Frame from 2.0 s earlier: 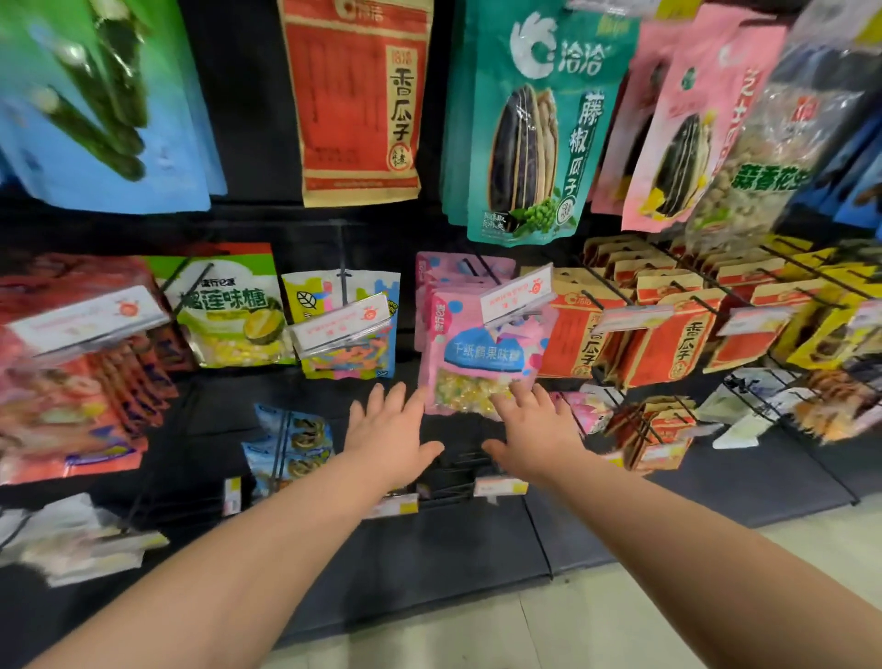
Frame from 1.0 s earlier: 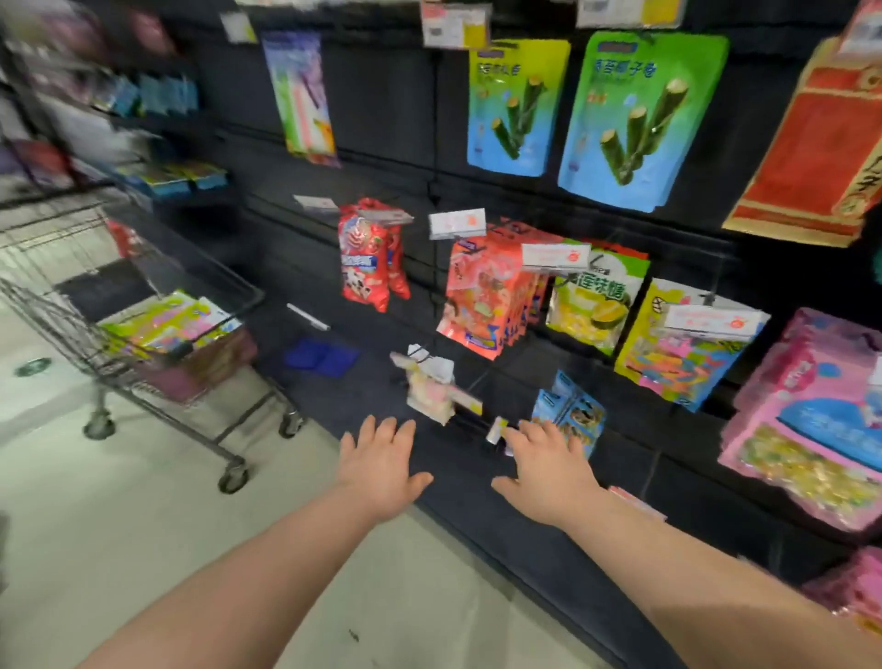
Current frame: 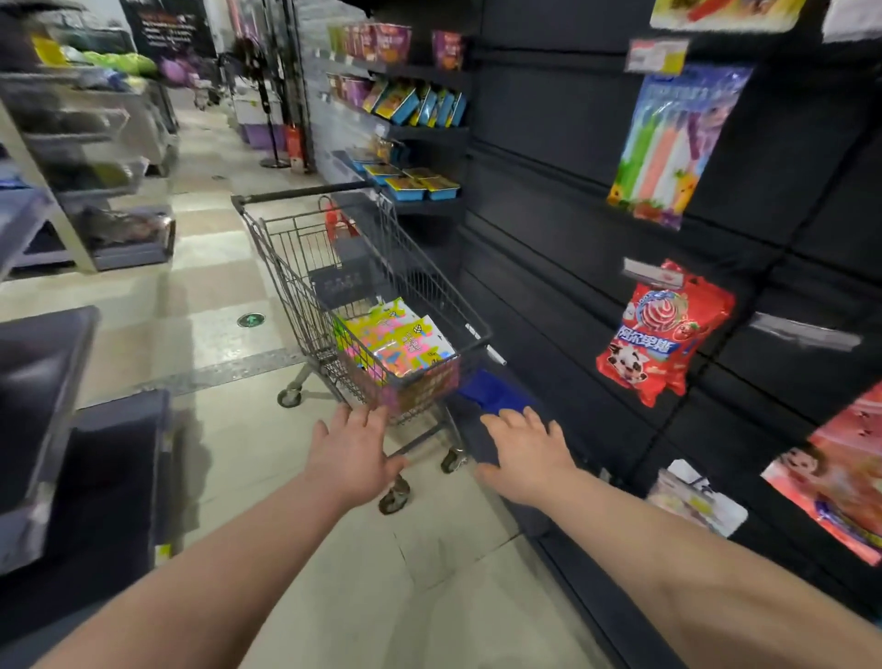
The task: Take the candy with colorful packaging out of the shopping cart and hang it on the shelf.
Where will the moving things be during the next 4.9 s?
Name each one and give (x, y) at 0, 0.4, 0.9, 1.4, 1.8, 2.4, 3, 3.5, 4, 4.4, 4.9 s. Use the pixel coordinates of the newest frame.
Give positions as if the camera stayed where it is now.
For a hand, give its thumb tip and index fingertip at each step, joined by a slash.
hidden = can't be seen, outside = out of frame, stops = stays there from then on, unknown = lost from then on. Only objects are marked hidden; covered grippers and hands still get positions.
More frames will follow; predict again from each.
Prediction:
colorful gummy worm bag: (382, 331) (382, 331) (382, 331) (382, 331) (382, 331) (382, 331) (388, 330) (363, 321) (366, 321) (381, 307) (417, 283)
colorful gummy worm bag: (412, 350) (412, 350) (412, 350) (412, 350) (412, 350) (412, 350) (417, 351) (394, 345) (404, 347) (422, 330) (461, 307)
left hand: (408, 448)/(384, 396) (402, 366)/(384, 333) (414, 324)/(399, 301) (383, 306)/(380, 289) (385, 313)/(381, 303) (394, 348)/(391, 339) (385, 322)/(381, 321) (363, 299)/(355, 312) (362, 306)/(360, 311) (371, 293)/(373, 294) (406, 266)/(404, 265)
right hand: (478, 460)/(485, 411) (453, 368)/(458, 337) (456, 326)/(458, 307) (431, 307)/(441, 295) (422, 315)/(432, 310) (420, 345)/(431, 341) (417, 341)/(424, 344) (394, 341)/(402, 343) (409, 334)/(413, 341) (430, 319)/(431, 322) (469, 298)/(463, 302)

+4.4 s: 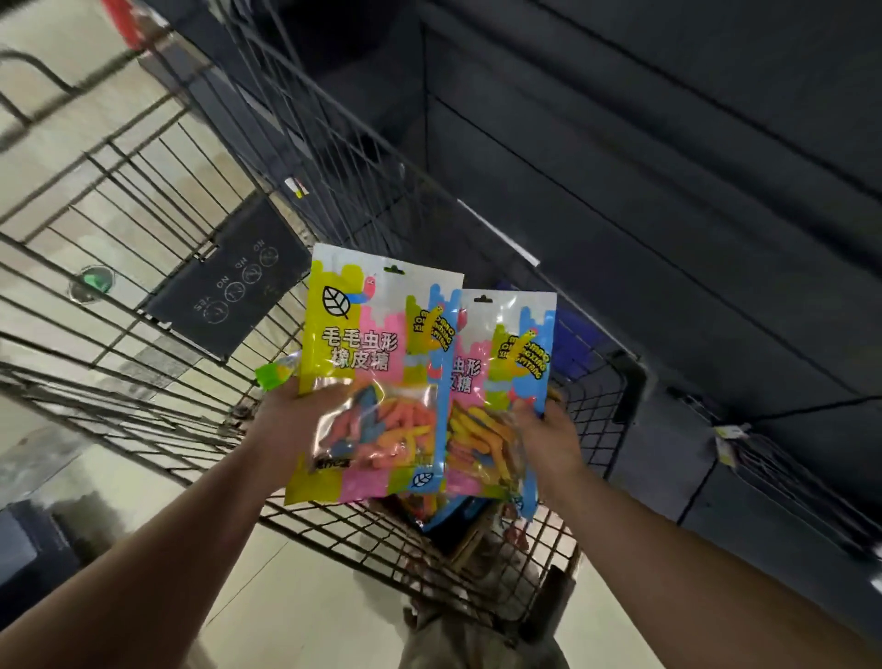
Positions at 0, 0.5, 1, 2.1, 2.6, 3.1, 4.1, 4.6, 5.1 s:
colorful gummy worm bag: (376, 379) (503, 378) (778, 537) hidden hidden hidden hidden hidden outside
colorful gummy worm bag: (489, 400) (664, 436) outside hidden hidden hidden hidden hidden hidden
left hand: (352, 391)/(359, 390) (477, 378)/(478, 388) (776, 556)/(789, 551) unknown
right hand: (518, 396)/(513, 391) (707, 434)/(694, 454) outside unknown

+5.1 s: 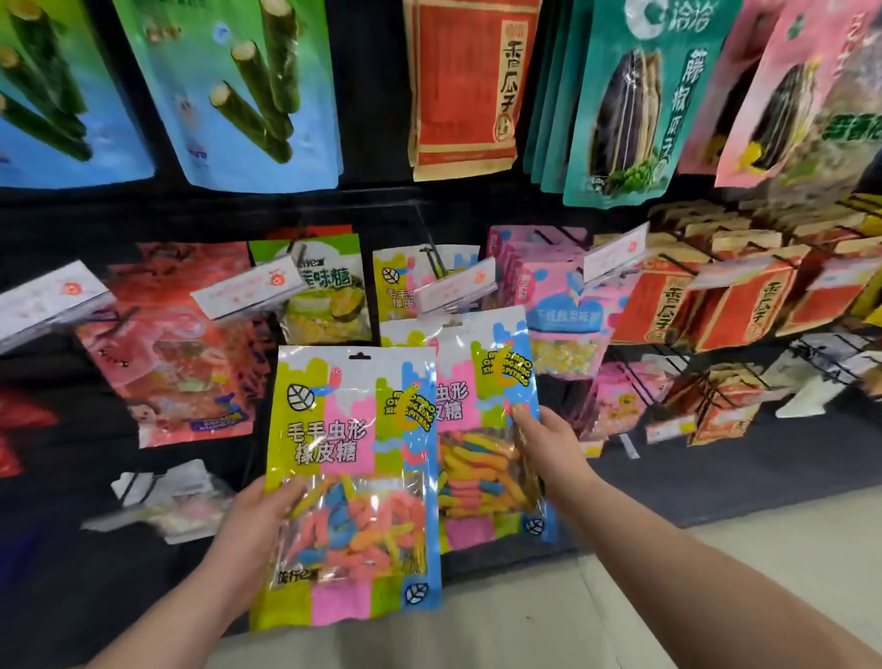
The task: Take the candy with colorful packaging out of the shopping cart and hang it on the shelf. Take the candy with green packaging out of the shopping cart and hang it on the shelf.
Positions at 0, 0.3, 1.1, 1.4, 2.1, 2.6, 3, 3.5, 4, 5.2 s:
colorful gummy worm bag: (353, 483) (355, 472) (347, 471) (351, 471) (443, 462) (459, 420) (453, 419) (444, 382) (436, 363) (433, 339)
colorful gummy worm bag: (480, 430) (481, 408) (458, 368) (449, 350) (440, 312) (440, 312) (440, 312) hidden hidden hidden
left hand: (308, 478)/(322, 480) (322, 464)/(336, 467) (312, 452)/(326, 450) (316, 454)/(328, 454) (401, 451)/(413, 447) (416, 418)/(425, 415) (417, 409)/(426, 407) (410, 371)/(412, 371) (405, 364)/(402, 374) (263, 515)/(195, 467)
right hand: (512, 404)/(499, 418) (509, 386)/(497, 399) (486, 350)/(483, 364) (479, 337)/(478, 347) (484, 448)/(478, 432) (495, 408)/(493, 396) (488, 398)/(490, 390) (475, 360)/(479, 359) (469, 356)/(482, 359) (315, 472)/(291, 413)

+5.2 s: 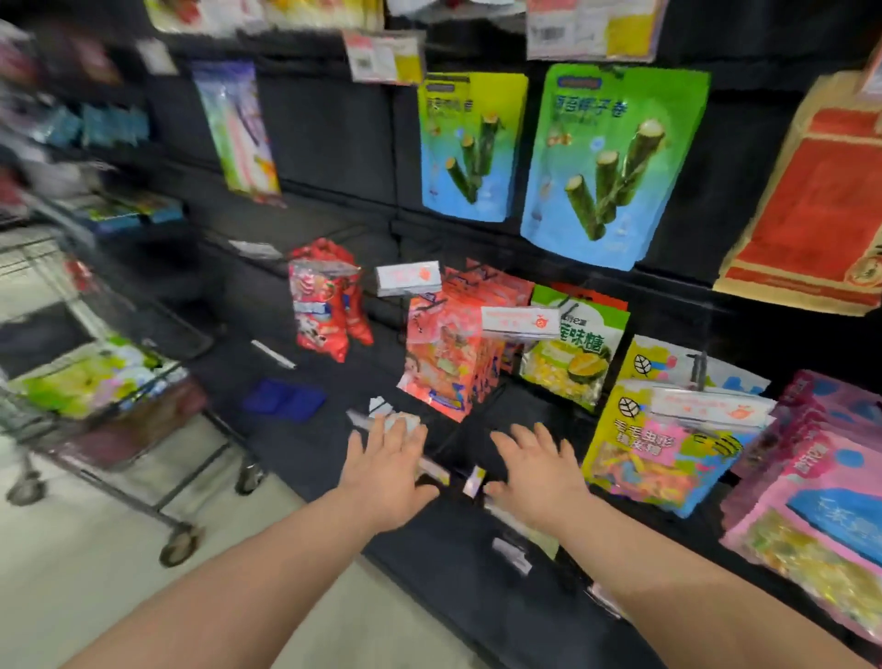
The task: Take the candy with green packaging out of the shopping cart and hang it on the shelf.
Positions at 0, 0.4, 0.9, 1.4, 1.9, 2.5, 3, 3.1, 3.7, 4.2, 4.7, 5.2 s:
colorful gummy worm bag: hidden (113, 391) (113, 391) (113, 391) (113, 391) (113, 391) (113, 391) (113, 391) (113, 387) (120, 406) (99, 379) (103, 374)
left hand: (437, 478)/(420, 417) (225, 478)/(203, 418) outside outside outside (15, 350)/(10, 332) (32, 353)/(38, 337) (40, 357)/(48, 341) (83, 386)/(88, 372) (92, 402)/(93, 400) (79, 382)/(78, 381) (84, 372)/(84, 380)
right hand: (484, 477)/(493, 424) (292, 460)/(303, 406) (31, 468)/(55, 420) (16, 427)/(30, 391) (73, 347)/(78, 330) (87, 343)/(100, 333) (91, 352)/(112, 347) (99, 354)/(121, 346) (141, 378)/(166, 372) (156, 387)/(163, 391) (145, 347)/(157, 356) (130, 375)/(133, 376)

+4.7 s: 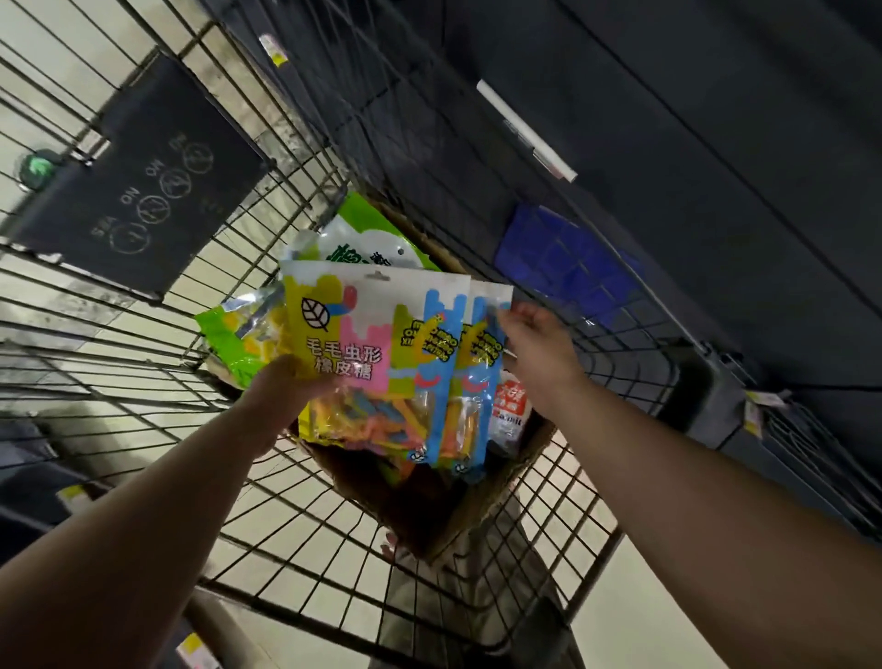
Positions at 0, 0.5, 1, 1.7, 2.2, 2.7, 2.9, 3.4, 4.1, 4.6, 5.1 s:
colorful gummy worm bag: (375, 361) (380, 350) (382, 346) (776, 618) outside hidden hidden hidden outside outside hidden
colorful gummy worm bag: (475, 375) (473, 361) (549, 371) outside hidden hidden hidden hidden hidden hidden hidden
left hand: (343, 379)/(340, 377) (353, 366)/(345, 363) (346, 376)/(347, 361) outside/(721, 631) unknown
right hand: (482, 306)/(492, 309) (453, 375)/(454, 370) (534, 353)/(533, 359) outside unknown

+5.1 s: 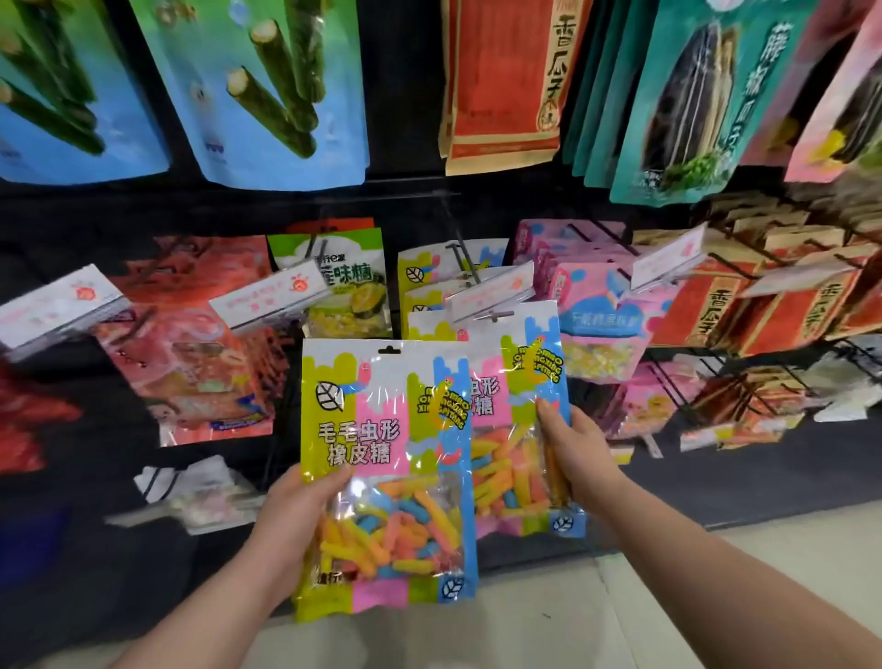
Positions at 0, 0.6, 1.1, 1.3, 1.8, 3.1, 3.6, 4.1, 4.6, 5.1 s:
colorful gummy worm bag: (387, 476) (366, 471) (366, 476) (370, 472) (366, 470) (443, 455) (488, 427) (483, 416) (475, 369) (465, 341)
colorful gummy worm bag: (513, 421) (498, 408) (506, 430) (505, 414) (500, 413) (431, 299) (431, 299) (431, 299) hidden hidden
left hand: (352, 465)/(360, 460) (333, 466)/(341, 456) (332, 474)/(342, 460) (334, 471)/(344, 453) (330, 470)/(338, 454) (408, 459)/(414, 443) (451, 408)/(445, 410) (442, 401)/(444, 407) (437, 370)/(432, 374) (431, 355)/(418, 361)
right hand: (537, 399)/(526, 408) (526, 388)/(520, 400) (541, 414)/(526, 417) (541, 403)/(532, 411) (538, 395)/(528, 404) (500, 432)/(495, 444) (535, 430)/(531, 420) (526, 412)/(524, 403) (513, 373)/(516, 368) (503, 353)/(513, 355)

